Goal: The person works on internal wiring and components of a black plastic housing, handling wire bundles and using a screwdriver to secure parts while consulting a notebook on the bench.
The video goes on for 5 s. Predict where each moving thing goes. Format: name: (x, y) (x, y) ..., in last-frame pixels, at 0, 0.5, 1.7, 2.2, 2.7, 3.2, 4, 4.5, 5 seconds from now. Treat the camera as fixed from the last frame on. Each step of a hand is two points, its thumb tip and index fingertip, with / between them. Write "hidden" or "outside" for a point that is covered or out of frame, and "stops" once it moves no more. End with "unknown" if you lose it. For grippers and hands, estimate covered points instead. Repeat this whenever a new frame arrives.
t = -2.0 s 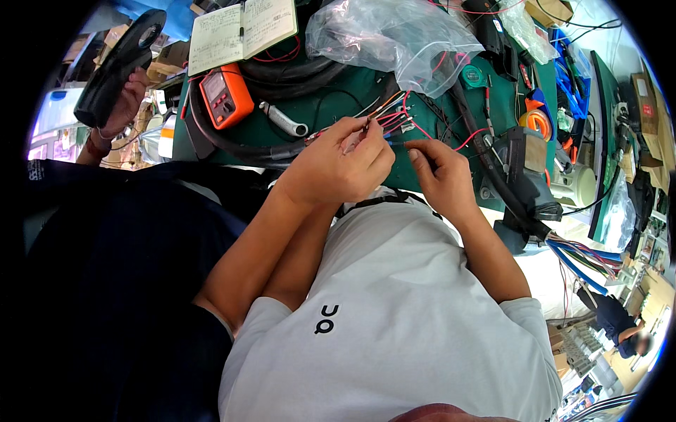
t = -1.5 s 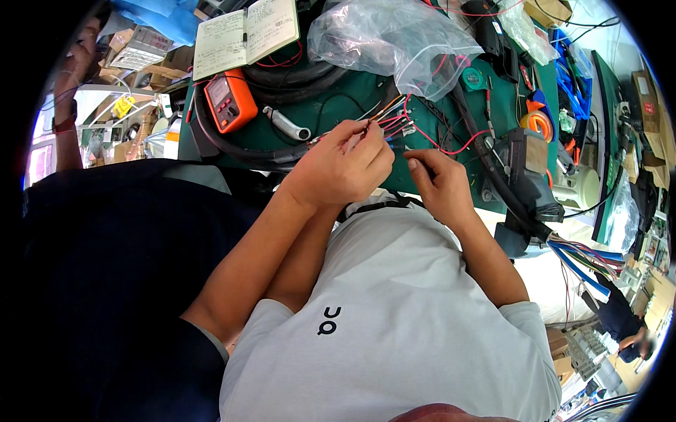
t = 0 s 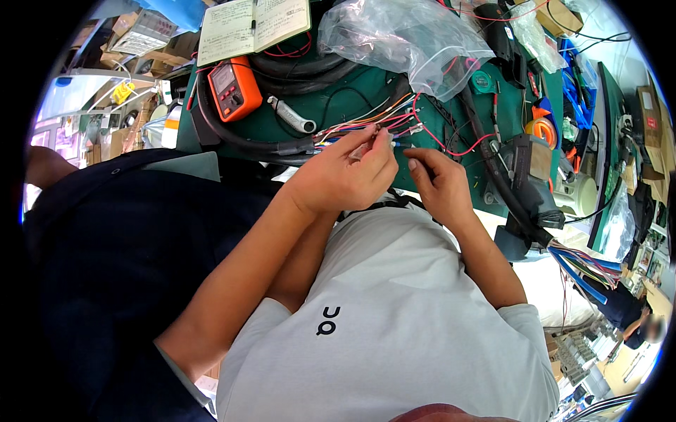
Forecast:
small clear plastic bag of screwdriver bits: hidden (387, 146) (379, 149) (390, 146) (377, 151) (380, 155) (396, 157) (396, 164) (416, 172)
left hand: (372, 161)/(378, 151) (358, 145)/(359, 144) (393, 162)/(389, 138) (393, 158)/(394, 138) (383, 158)/(386, 142) (386, 161)/(392, 144) (391, 165)/(396, 148) (390, 169)/(398, 152) (411, 178)/(415, 158)
right hand: (413, 161)/(410, 151) (404, 156)/(403, 140) (403, 145)/(400, 138) (409, 142)/(406, 137) (401, 152)/(398, 141) (397, 161)/(397, 143) (388, 160)/(394, 145) (386, 165)/(388, 150) (402, 161)/(406, 158)

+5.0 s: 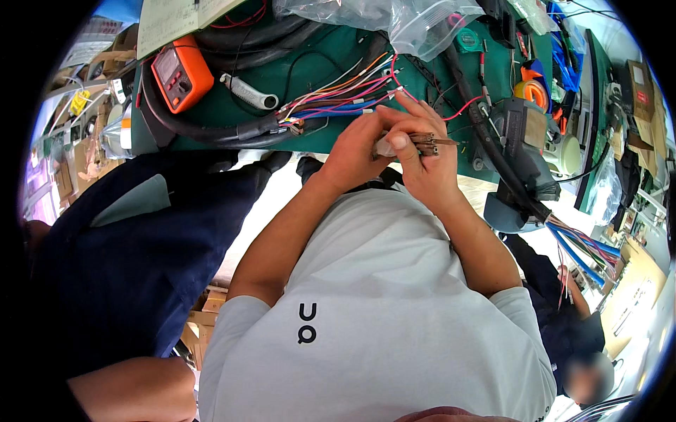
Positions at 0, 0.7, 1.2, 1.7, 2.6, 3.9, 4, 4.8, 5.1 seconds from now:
small clear plastic bag of screwdriver bits: (401, 146) (444, 133) (460, 132) (451, 134) (444, 132) (364, 129) (364, 128) (334, 100) (332, 92)
left hand: (394, 150)/(398, 128) (447, 130)/(452, 115) (471, 116)/(471, 96) (460, 115)/(460, 95) (448, 115)/(453, 95) (381, 118)/(382, 95) (380, 121)/(383, 96) (353, 99)/(341, 89) (354, 93)/(338, 84)
right hand: (387, 138)/(390, 132) (401, 145)/(430, 123) (437, 139)/(470, 111) (434, 148)/(466, 121) (425, 149)/(457, 121) (405, 142)/(407, 118) (402, 139)/(405, 118) (356, 106)/(348, 86) (356, 94)/(350, 75)

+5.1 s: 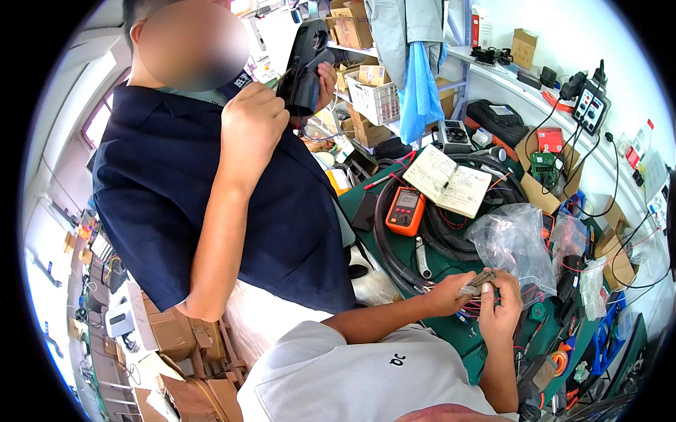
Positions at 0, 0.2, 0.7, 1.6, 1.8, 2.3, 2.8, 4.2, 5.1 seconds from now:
small clear plastic bag of screwdriver bits: (475, 285) (475, 284) (473, 291) (497, 327) (501, 335) (511, 355) (510, 375) (479, 336) (414, 329)
left hand: (475, 295)/(474, 287) (476, 294)/(474, 286) (472, 297)/(479, 290) (491, 336)/(498, 330) (496, 345)/(506, 340) (502, 366)/(508, 365) (501, 387)/(502, 387) (471, 344)/(475, 336) (412, 340)/(420, 329)
right hand: (488, 286)/(490, 280) (488, 285)/(490, 279) (489, 291)/(493, 285) (510, 336)/(519, 335) (513, 347)/(521, 348) (517, 371)/(525, 373) (511, 388)/(520, 391) (490, 337)/(494, 332) (421, 335)/(425, 330)

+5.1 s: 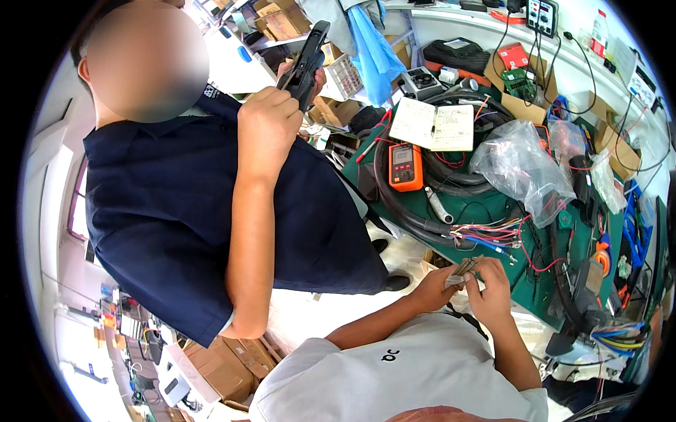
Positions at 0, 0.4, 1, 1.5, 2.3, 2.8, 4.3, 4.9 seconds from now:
small clear plastic bag of screwdriver bits: (458, 275) (434, 287) (453, 266) (458, 265) (458, 289) (452, 270) (467, 261) (471, 276)
long metal screwdriver bit: hidden hidden (452, 213) hidden hidden hidden (542, 219) (506, 245)
left hand: (460, 287)/(463, 274) (438, 295)/(443, 280) (462, 270)/(465, 278) (466, 268)/(469, 275) (462, 275)/(461, 284) (457, 262)/(458, 268) (474, 269)/(471, 280) (476, 282)/(472, 291)
right hand: (469, 278)/(471, 271) (443, 289)/(446, 284) (465, 249)/(466, 248) (472, 238)/(474, 241) (469, 251)/(470, 247) (473, 246)/(472, 241) (542, 214)/(533, 214) (496, 252)/(501, 258)

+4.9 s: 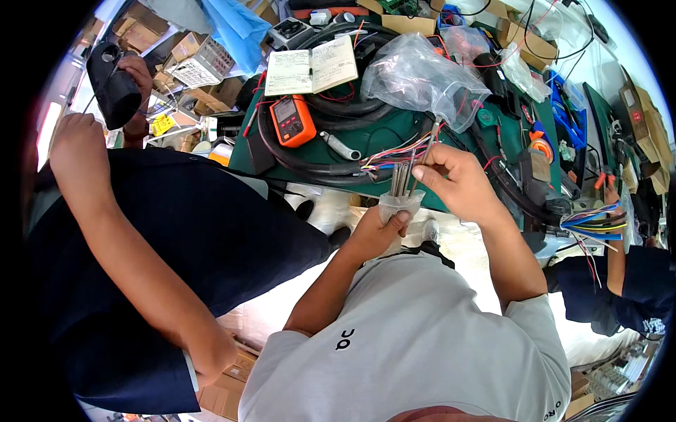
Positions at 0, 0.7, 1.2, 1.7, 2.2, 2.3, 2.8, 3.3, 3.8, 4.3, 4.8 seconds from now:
small clear plastic bag of screwdriver bits: (400, 205) (384, 209) (372, 208) (367, 209) (373, 207) (373, 208) (373, 211) (372, 213) (373, 213) (395, 207) (421, 215)
long metal screwdriver bit: (425, 158) (406, 168) (382, 181) hidden hidden hidden hidden hidden hidden hidden hidden
left hand: (408, 210)/(408, 221) (391, 213)/(394, 223) (385, 212)/(385, 217) (384, 212)/(385, 217) (385, 213)/(392, 217) (387, 214)/(393, 219) (386, 217)/(390, 227) (382, 218)/(388, 227) (383, 218)/(388, 226) (398, 222)/(401, 217) (431, 232)/(428, 223)
right hand: (416, 170)/(426, 174) (393, 191)/(396, 189) (384, 190)/(387, 184) (386, 202)/(378, 179) (382, 218)/(369, 183) (383, 217)/(369, 184) (378, 222)/(365, 191) (376, 226)/(363, 194) (378, 224)/(365, 196) (391, 223)/(387, 178) (424, 227)/(424, 196)

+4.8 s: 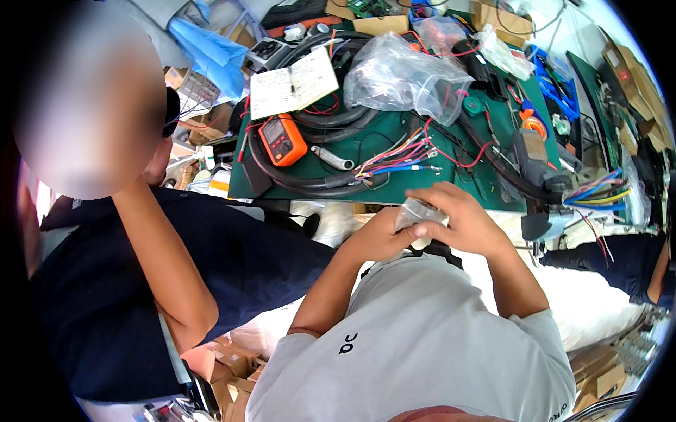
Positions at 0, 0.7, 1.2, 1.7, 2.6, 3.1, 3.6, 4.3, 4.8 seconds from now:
small clear plastic bag of screwdriver bits: (419, 215) (460, 124) (457, 138) stops
black plastic housing: (170, 111) (170, 111) (170, 111) (170, 111) (240, 152) (243, 167) (275, 130) (382, 194) (321, 381)
left hand: (428, 232)/(426, 223) (380, 200)/(378, 190) (336, 212)/(341, 205) (329, 244)/(336, 235) (350, 271)/(351, 259) (316, 227)/(287, 208) (289, 166)/(334, 150) (373, 241)/(384, 183) (323, 374)/(338, 345)
right hand: (420, 228)/(416, 197) (459, 144)/(461, 134) (405, 139)/(405, 124) (299, 151)/(310, 105) (235, 144)/(233, 141) (254, 143)/(237, 136) (325, 88)/(303, 88) (462, 190)/(424, 157) (365, 404)/(331, 360)

